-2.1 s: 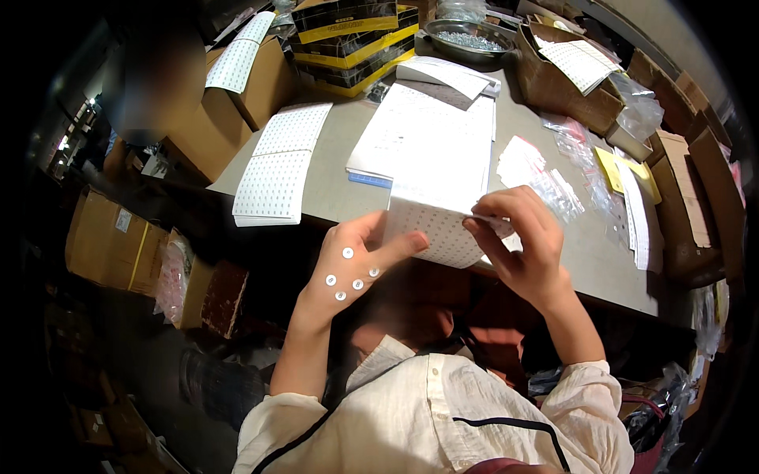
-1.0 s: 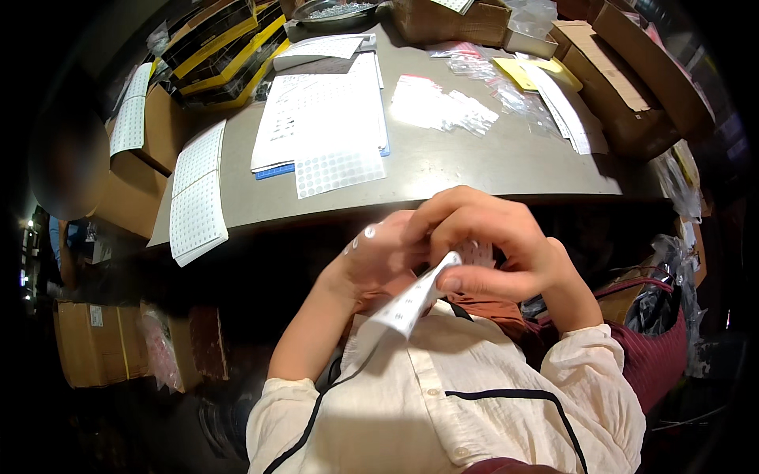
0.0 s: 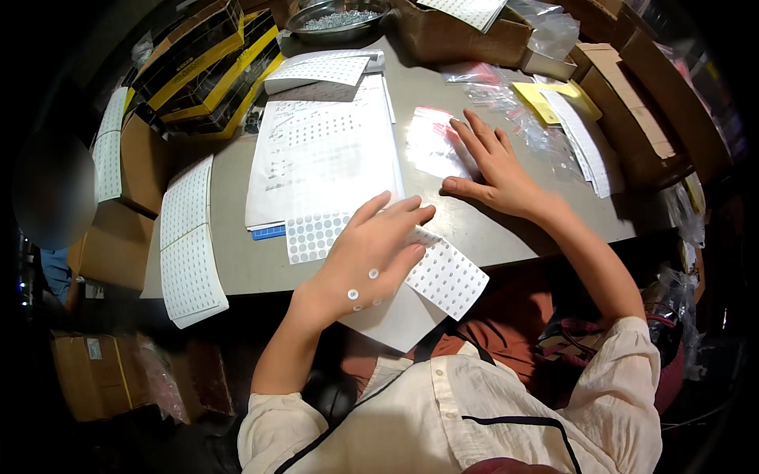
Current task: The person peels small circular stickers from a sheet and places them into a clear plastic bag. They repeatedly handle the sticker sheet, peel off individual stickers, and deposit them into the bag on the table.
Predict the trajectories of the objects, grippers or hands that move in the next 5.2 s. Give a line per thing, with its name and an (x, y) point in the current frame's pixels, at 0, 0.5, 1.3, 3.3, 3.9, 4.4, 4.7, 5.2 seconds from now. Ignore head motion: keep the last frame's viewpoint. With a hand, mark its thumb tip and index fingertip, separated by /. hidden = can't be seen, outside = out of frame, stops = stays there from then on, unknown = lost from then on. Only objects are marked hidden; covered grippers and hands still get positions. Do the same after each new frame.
folded white sheet of round stickers: (425, 284) (394, 285) (432, 272) (396, 233) (313, 166) (304, 174) (325, 193) (297, 178)
pile of small clear zip bags: (439, 145) (391, 133) (418, 138) stops
left hand: (417, 250)/(425, 215) (375, 260)/(390, 220) (409, 245)/(418, 216) (375, 186)/(376, 180) (295, 130)/(298, 125) (275, 147)/(277, 143) (292, 155)/(305, 145) (272, 133)/(276, 119)
right hand: (445, 188)/(453, 123) (385, 163)/(390, 111) (540, 173)/(551, 130) (572, 286)/(573, 277) (496, 259)/(494, 253) (469, 214)/(464, 211) (484, 189)/(486, 187) (452, 188)/(450, 182)

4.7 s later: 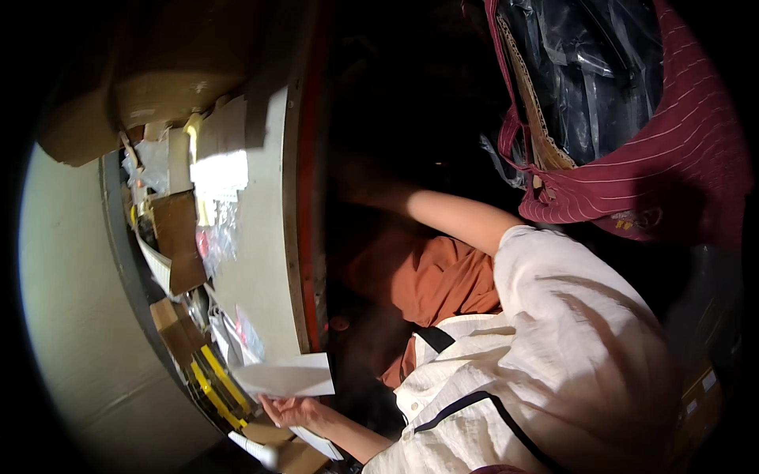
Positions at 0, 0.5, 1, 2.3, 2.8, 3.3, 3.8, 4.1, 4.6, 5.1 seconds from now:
folded white sheet of round stickers: (287, 376) (281, 379) (259, 376) (299, 380) (295, 387) (294, 384) (299, 392) (304, 399) (306, 395) (292, 382)
left hand: (258, 399)/(256, 386) (249, 398)/(246, 387) (242, 399)/(241, 389) (289, 384)/(282, 375) (284, 389)/(278, 379) (287, 393)/(288, 384) (285, 400)/(288, 389) (289, 406)/(287, 397) (289, 404)/(286, 393) (286, 393)/(278, 387)
right hand: (337, 186)/(339, 178) (316, 249)/(315, 242) (321, 258)/(311, 248) (379, 376)/(378, 349) (225, 466)/(242, 468) outside outside outside outside (195, 397)/(219, 403)

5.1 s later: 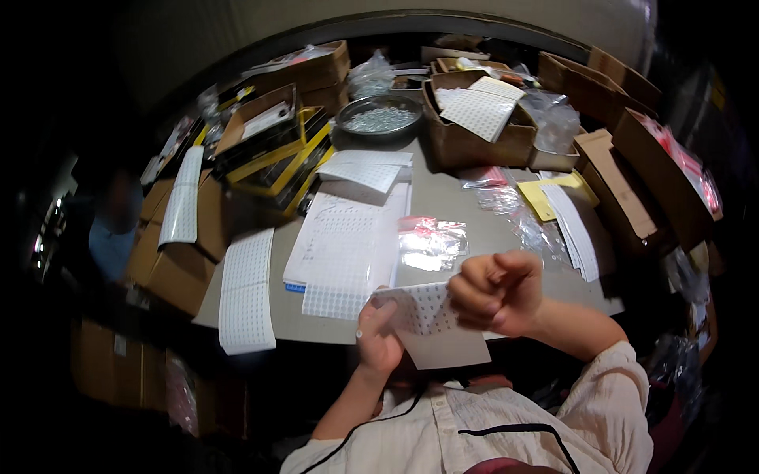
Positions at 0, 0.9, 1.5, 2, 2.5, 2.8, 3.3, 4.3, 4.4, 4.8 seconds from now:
folded white sheet of round stickers: (429, 320) (436, 257) (437, 260) (437, 270) (437, 267) (439, 267) (444, 266) (436, 257) stops
banded stack of sticker sheets: (483, 108) (483, 108) (498, 107) (541, 126) (530, 116) stops
shallow black and yellow cardboard box: (451, 91) (451, 91) (451, 91) (451, 91) (451, 91) (454, 95) (448, 90) (417, 53) (406, 52) (380, 58)
heap of small white plastic pieces: (446, 98) (446, 98) (446, 98) (446, 98) (446, 98) (446, 98) (455, 91) (433, 57) (419, 54) (391, 59)
left hand: (391, 304)/(394, 292) (418, 231)/(428, 227) (412, 244)/(416, 238) (414, 250)/(419, 245) (413, 247)/(419, 243) (414, 251)/(421, 243) (418, 249)/(425, 239) (414, 237)/(423, 226) stops
right hand: (503, 250)/(506, 295) (509, 136)/(511, 145) (517, 91)/(519, 93) (552, 112)/(551, 111) (527, 105)/(538, 104) (488, 89)/(506, 111) (493, 81)/(491, 93) (481, 70)/(478, 71) (467, 65)/(464, 67) (438, 65)/(434, 68)

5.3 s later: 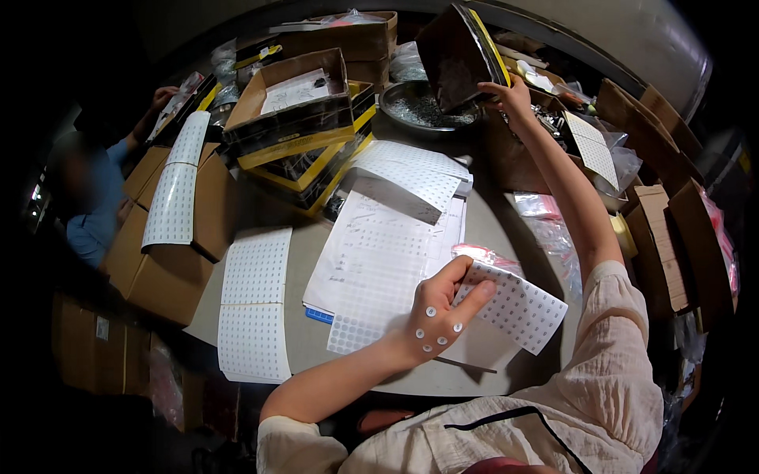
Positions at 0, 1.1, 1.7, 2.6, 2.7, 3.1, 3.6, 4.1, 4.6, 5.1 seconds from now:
folded white sheet of round stickers: (504, 313) (505, 307) (447, 423) (465, 447) (461, 451) (446, 421) (477, 402) (480, 378) stops
pile of small clear zip bags: (486, 257) (486, 257) (486, 257) (486, 257) (486, 257) (486, 257) (486, 257) (482, 282) (478, 302) (480, 302)
shallow black and yellow cardboard box: (463, 57) (455, 48) (601, 317) (512, 431) (507, 433) (485, 425) (480, 430) stops
heap of small white plastic pieces: (454, 85) (429, 111) stops
left hand: (490, 286)/(492, 270) (493, 278)/(490, 273) (437, 383)/(445, 364) (471, 415)/(478, 403) (468, 419)/(473, 409) (427, 399)/(434, 380) (462, 386)/(460, 367) (472, 352)/(471, 337) (472, 360)/(471, 346) (468, 361)/(467, 342)
right hand: (478, 83)/(489, 76) (508, 81)/(520, 49) (649, 272)/(637, 275) (547, 391)/(542, 376) (543, 406)/(542, 379) (525, 411)/(534, 377) (532, 407)/(543, 386) (502, 293)/(502, 249) (495, 330)/(497, 282) (493, 332)/(499, 284)

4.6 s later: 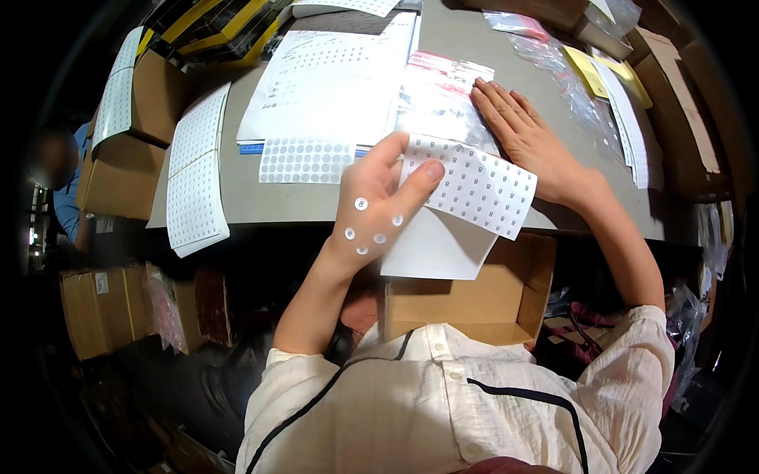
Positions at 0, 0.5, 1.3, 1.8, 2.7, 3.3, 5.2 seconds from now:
pile of small clear zip bags: (444, 101) (445, 100) (443, 92) (443, 88) (441, 89) (460, 100) (458, 104)
small clear zip bag: hidden hidden hidden hidden hidden (511, 120) (525, 127)
right hand: (481, 152)/(474, 90) (478, 153)/(477, 92) (491, 148)/(485, 90) (491, 143)/(489, 88) (491, 147)/(488, 90) (535, 174)/(518, 138) (483, 212)/(472, 182)

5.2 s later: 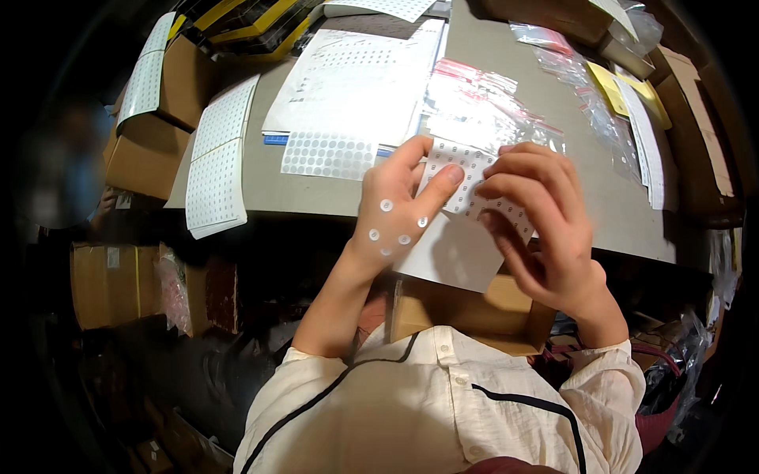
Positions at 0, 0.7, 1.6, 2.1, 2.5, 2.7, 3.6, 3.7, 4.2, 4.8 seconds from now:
folded white sheet of round stickers: (465, 213) (472, 206) (474, 216) (473, 223) (472, 223) (472, 228) (472, 225) (470, 224) (463, 227) (476, 251)
small clear zip bag: (543, 134) (543, 134) (543, 134) (543, 134) (543, 134) (539, 136) (515, 124) hidden hidden hidden
small clear zip bag: hidden hidden hidden hidden hidden hidden hidden hidden (577, 133) (552, 178)
left hand: (457, 169)/(455, 159) (452, 168)/(455, 151) (454, 180)/(454, 169) (455, 188)/(451, 177) (454, 192)/(454, 179) (457, 202)/(456, 187) (454, 194)/(450, 180) (452, 194)/(449, 180) (433, 184)/(432, 169) (472, 212)/(467, 196)
right hand: (499, 218)/(490, 187) (542, 187)/(547, 161) (526, 199)/(523, 182) (571, 174)/(568, 156) (569, 180)/(566, 158) (562, 181)/(554, 149) (527, 155)/(526, 112) (555, 157)/(566, 115) (530, 239)/(551, 180) (556, 237)/(550, 198)

